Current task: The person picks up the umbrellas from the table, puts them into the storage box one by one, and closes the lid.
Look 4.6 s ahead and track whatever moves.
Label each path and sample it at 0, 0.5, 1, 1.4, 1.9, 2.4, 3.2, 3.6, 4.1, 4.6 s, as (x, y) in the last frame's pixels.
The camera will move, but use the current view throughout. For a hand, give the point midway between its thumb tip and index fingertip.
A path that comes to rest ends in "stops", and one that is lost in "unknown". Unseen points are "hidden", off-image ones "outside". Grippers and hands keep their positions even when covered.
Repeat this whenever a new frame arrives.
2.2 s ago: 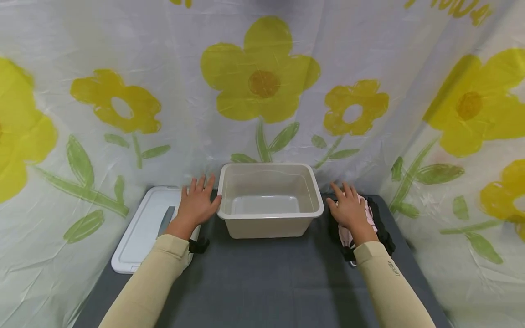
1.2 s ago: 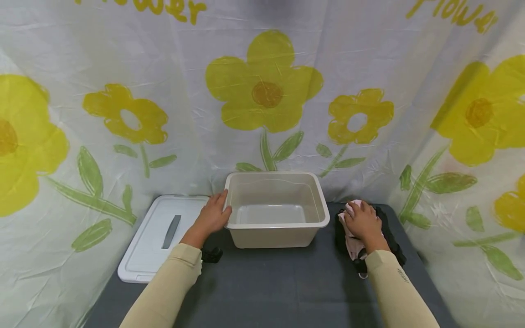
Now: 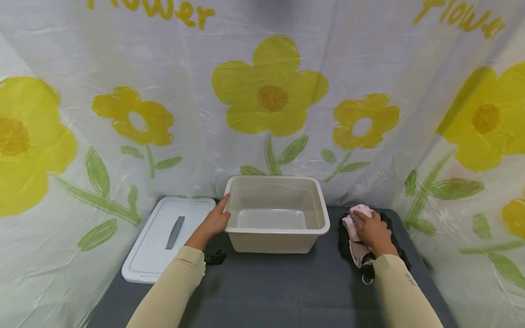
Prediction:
pink folded umbrella: (363, 223) (355, 214) (345, 205) (332, 196) (310, 192) (293, 192) (279, 200) (273, 202) (267, 198) (257, 204)
left hand: (224, 201) (222, 200) (222, 201) (222, 201) (222, 201) (222, 202) (222, 203) (222, 203) (222, 205) (217, 212)
right hand: (349, 216) (341, 210) (332, 201) (318, 195) (296, 189) (280, 189) (267, 196) (261, 198) (256, 195) (248, 204)

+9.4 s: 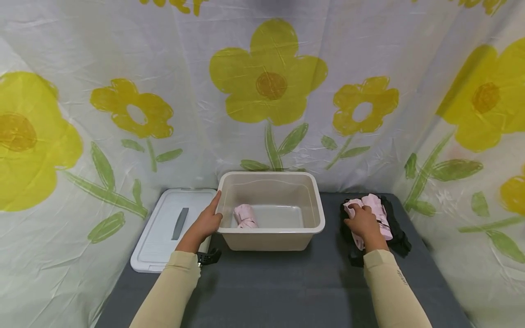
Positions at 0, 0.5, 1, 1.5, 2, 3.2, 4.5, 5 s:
pink folded umbrella with loose straps: (357, 221) (357, 219) (358, 216) (356, 216) (353, 215) (341, 199) (311, 183) (298, 180)
right hand: (343, 212) (343, 213) (343, 213) (342, 213) (338, 206) (332, 190) (302, 177) (287, 177)

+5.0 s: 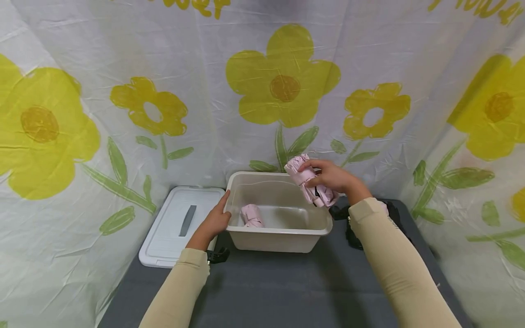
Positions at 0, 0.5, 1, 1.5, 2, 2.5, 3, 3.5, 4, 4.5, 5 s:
pink folded umbrella with loose straps: (310, 180) (297, 180) (290, 184) (284, 190) (280, 195) (278, 201) (275, 206) (272, 215) stops
right hand: (296, 178) (285, 179) (278, 185) (273, 194) (270, 198) (269, 203) (264, 203) (262, 196) (269, 194) (274, 192) (292, 190)

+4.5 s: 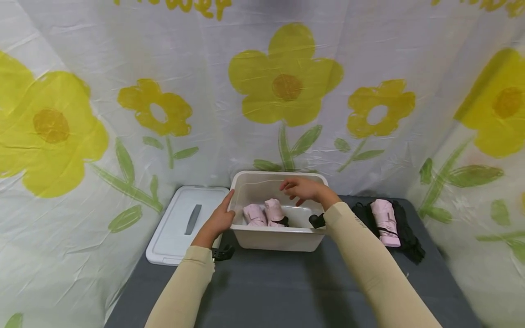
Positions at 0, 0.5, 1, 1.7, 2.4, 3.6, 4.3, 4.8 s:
right hand: (278, 191) (295, 189) (312, 188) (333, 191) (347, 201) (366, 214) stops

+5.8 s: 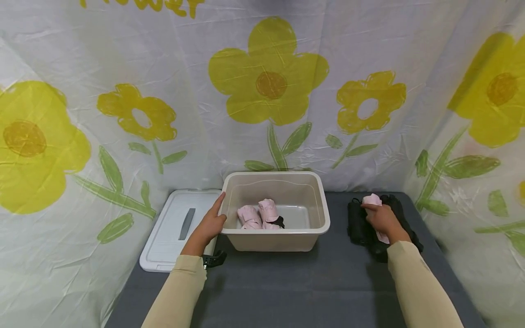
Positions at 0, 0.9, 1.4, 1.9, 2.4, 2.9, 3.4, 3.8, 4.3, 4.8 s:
pink folded umbrella: (377, 217) (376, 214) (371, 208) (363, 201) (353, 195) (341, 189) (326, 185) (314, 183) (302, 186) (296, 189)
right hand: (360, 210) (364, 203) (358, 197) (350, 192) (341, 186) (328, 182) (313, 178) (301, 180) (289, 184) (283, 188)

